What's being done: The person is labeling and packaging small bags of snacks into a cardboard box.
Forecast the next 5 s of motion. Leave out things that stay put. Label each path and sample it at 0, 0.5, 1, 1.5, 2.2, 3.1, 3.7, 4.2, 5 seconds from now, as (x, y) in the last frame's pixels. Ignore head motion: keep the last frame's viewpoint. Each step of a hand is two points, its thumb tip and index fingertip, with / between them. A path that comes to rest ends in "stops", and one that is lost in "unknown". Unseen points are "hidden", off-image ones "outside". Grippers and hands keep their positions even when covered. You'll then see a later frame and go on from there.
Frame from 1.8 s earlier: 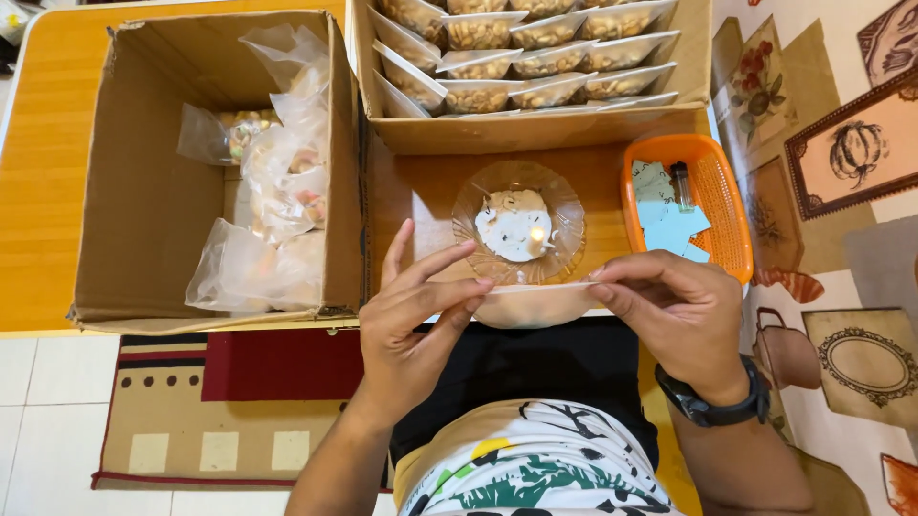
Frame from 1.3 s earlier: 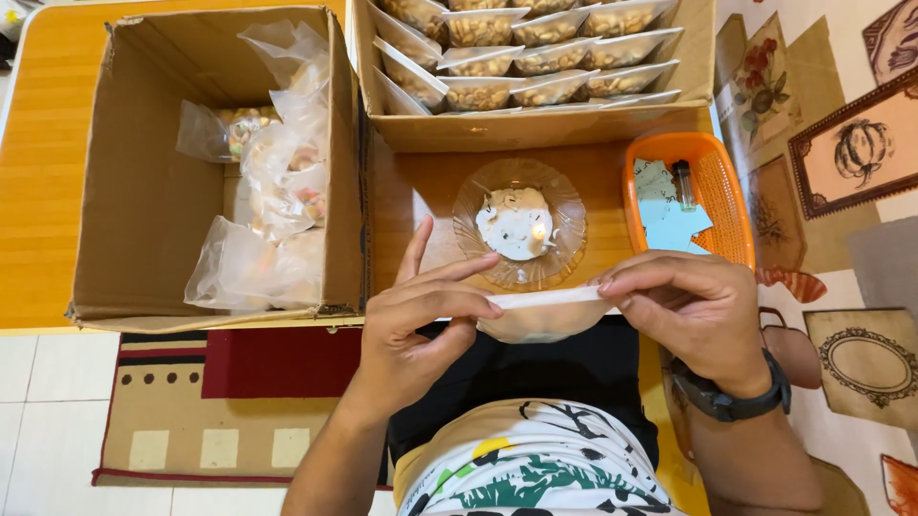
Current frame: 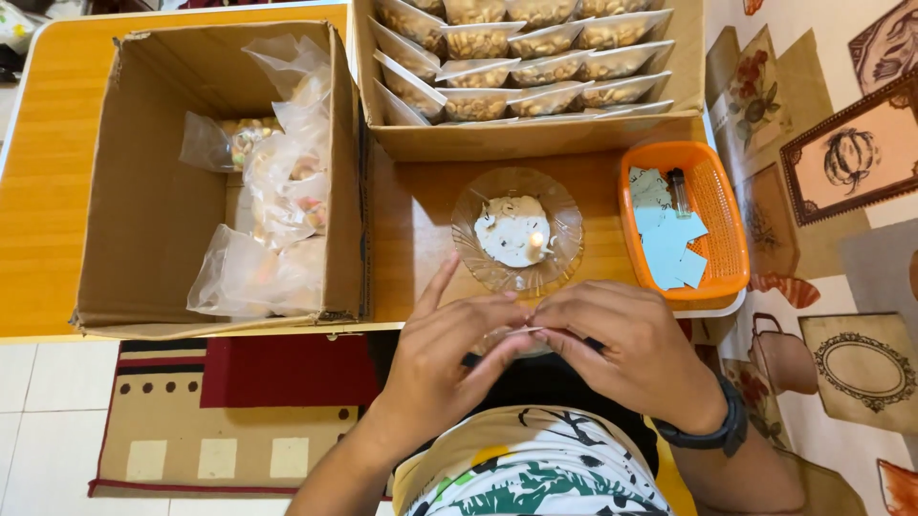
clear snack bag with blue Queen label: (519, 343) (521, 321) (532, 325) (537, 316) (535, 307) (528, 332) (529, 335) (525, 311) (530, 334)
left hand: (535, 344)/(525, 319) (496, 311)/(498, 299) (492, 301)/(500, 292) (478, 308)/(498, 299) (487, 310)/(499, 305) (517, 313)/(518, 310) (527, 321)/(518, 324) (517, 305)/(527, 301) (495, 291)/(502, 283)
right hand: (535, 335)/(536, 328) (570, 299)/(567, 288) (600, 293)/(602, 280) (606, 301)/(593, 294) (589, 299)/(593, 302) (533, 302)/(525, 306) (544, 305)/(532, 308) (544, 301)/(542, 295) (596, 296)/(600, 282)

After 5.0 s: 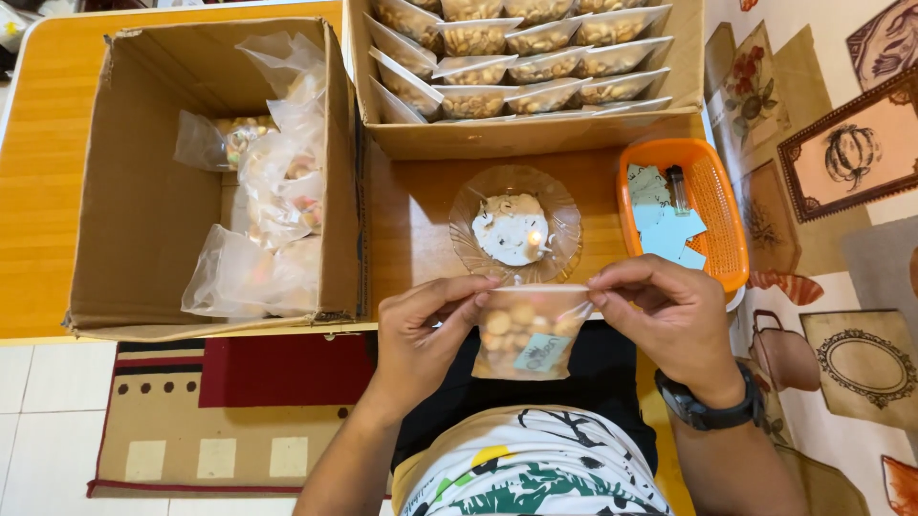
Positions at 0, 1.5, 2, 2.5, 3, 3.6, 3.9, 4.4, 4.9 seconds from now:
clear snack bag with blue Queen label: (528, 334) (529, 304) (542, 324) (532, 340) (548, 329) (566, 309) (574, 281) (565, 264) (557, 264)
left hand: (493, 291)/(499, 283) (498, 293)/(501, 294) (528, 312)/(529, 299) (514, 310)/(527, 312) (513, 301)/(526, 303) (530, 295)/(541, 295) (532, 279)/(536, 291) (518, 264)/(523, 288) (512, 268)/(517, 292)
right hand: (595, 295)/(598, 281) (579, 287)/(579, 290) (549, 310)/(543, 298) (572, 307)/(569, 302) (593, 283)/(576, 278) (586, 261)/(579, 262) (579, 235)/(577, 236) (572, 218)/(569, 218) (562, 216)/(561, 217)

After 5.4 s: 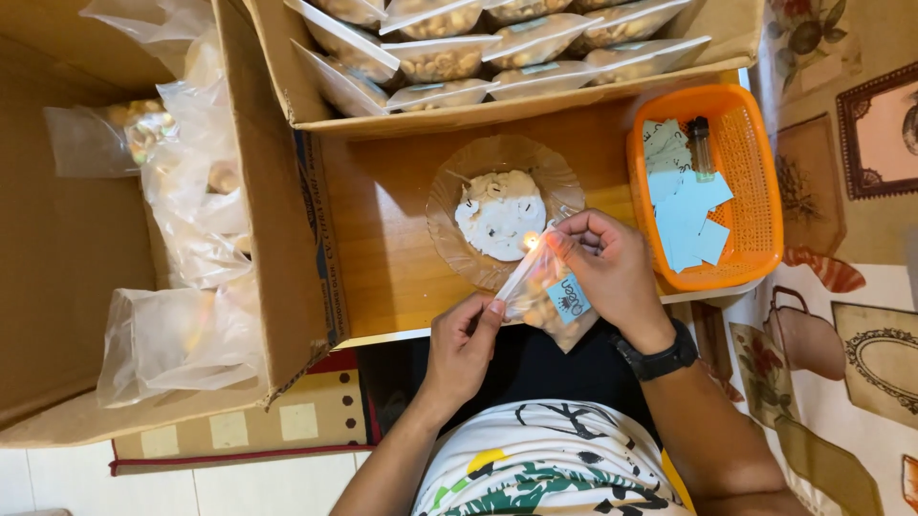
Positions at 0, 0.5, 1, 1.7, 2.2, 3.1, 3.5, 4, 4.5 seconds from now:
clear snack bag with blue Queen label: (549, 291) (547, 303) (550, 312) (559, 364) (570, 420) (541, 409) (507, 358) (490, 310) (491, 283)
left hand: (498, 303)/(507, 324) (494, 315)/(505, 338) (497, 328)/(504, 348) (549, 352)/(554, 348) (559, 417)/(562, 407) (519, 391)/(523, 373) (472, 313)/(475, 292) (457, 250)/(461, 246) (464, 222)/(468, 217)
right hand: (552, 234)/(553, 234) (543, 247)/(544, 249) (536, 255)/(538, 257) (565, 327)/(566, 318) (579, 389)/(558, 383) (579, 360)/(574, 348) (558, 312)/(555, 307) (542, 274)/(536, 281) (549, 261)/(545, 274)

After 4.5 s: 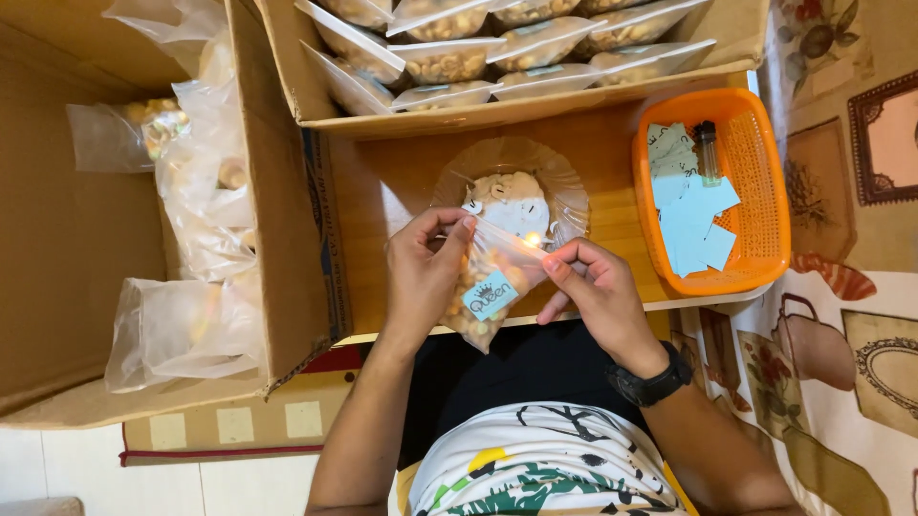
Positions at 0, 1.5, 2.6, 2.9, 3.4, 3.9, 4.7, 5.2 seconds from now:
clear snack bag with blue Queen label: (492, 282) (517, 298) (537, 315) (541, 338) (536, 380) (522, 404) (524, 403) (535, 409)
left hand: (465, 221)/(470, 216) (507, 234)/(505, 234) (534, 254)/(529, 256) (526, 297)/(522, 294) (529, 378)/(510, 338) (535, 398)/(527, 379) (520, 402)/(487, 394) (513, 415)/(502, 347)
right hand: (550, 262)/(546, 275) (583, 280)/(576, 288) (602, 304)/(592, 315) (596, 337)/(590, 337) (551, 370)/(555, 359) (530, 388)/(519, 389) (548, 390)/(541, 389) (560, 376)/(551, 375)

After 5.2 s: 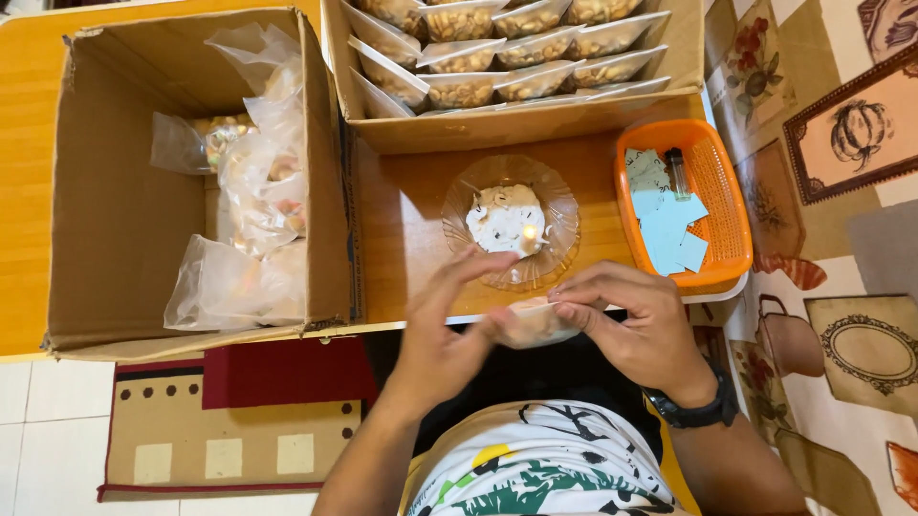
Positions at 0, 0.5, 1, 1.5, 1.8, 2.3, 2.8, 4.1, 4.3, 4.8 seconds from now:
clear snack bag with blue Queen label: (536, 322) (549, 321) (573, 324) (567, 296) (573, 274) (576, 249) (572, 246) (553, 265) (551, 269) (546, 277)
left hand: (518, 316)/(510, 266) (530, 312)/(551, 305) (539, 314)/(560, 305) (528, 279)/(544, 278) (528, 262)/(531, 259) (525, 249)/(530, 259) (520, 247)/(523, 260) (498, 267)/(505, 277) (494, 273)/(501, 281) (489, 282)/(498, 290)
right hand: (556, 302)/(549, 301) (573, 291)/(573, 291) (591, 265)/(589, 271) (593, 250)/(580, 257) (585, 220)/(576, 229) (588, 192)/(582, 206) (581, 187)/(576, 199) (554, 208)/(552, 213) (550, 212)/(549, 218) (541, 221)/(541, 226)

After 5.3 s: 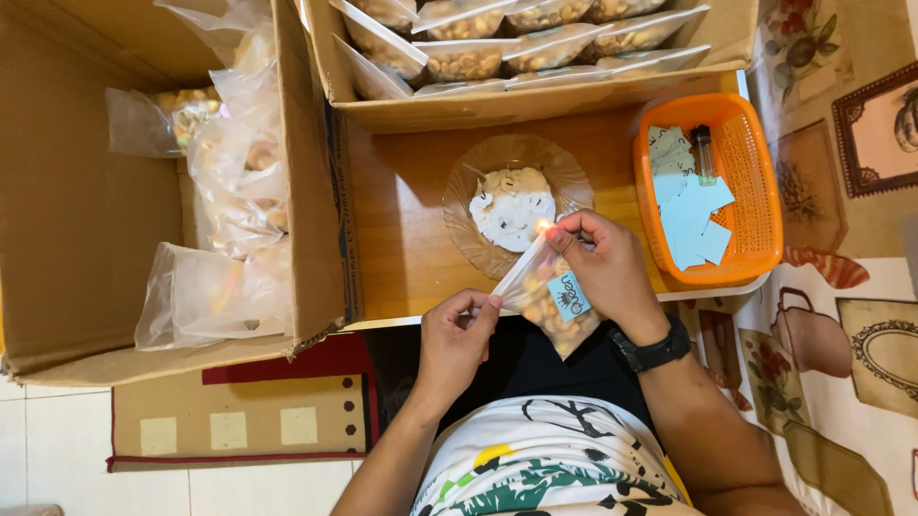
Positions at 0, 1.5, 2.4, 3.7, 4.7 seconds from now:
clear snack bag with blue Queen label: (552, 291) (550, 355) (561, 345) (520, 298) (525, 284)
left hand: (492, 300)/(501, 310) (538, 349)/(542, 348) (542, 337)/(549, 340) (511, 281)/(498, 229) (522, 263)/(512, 217)
right hand: (543, 230)/(546, 238) (569, 337)/(565, 327) (566, 356)/(560, 302) (556, 251)/(553, 250) (567, 245)/(561, 241)

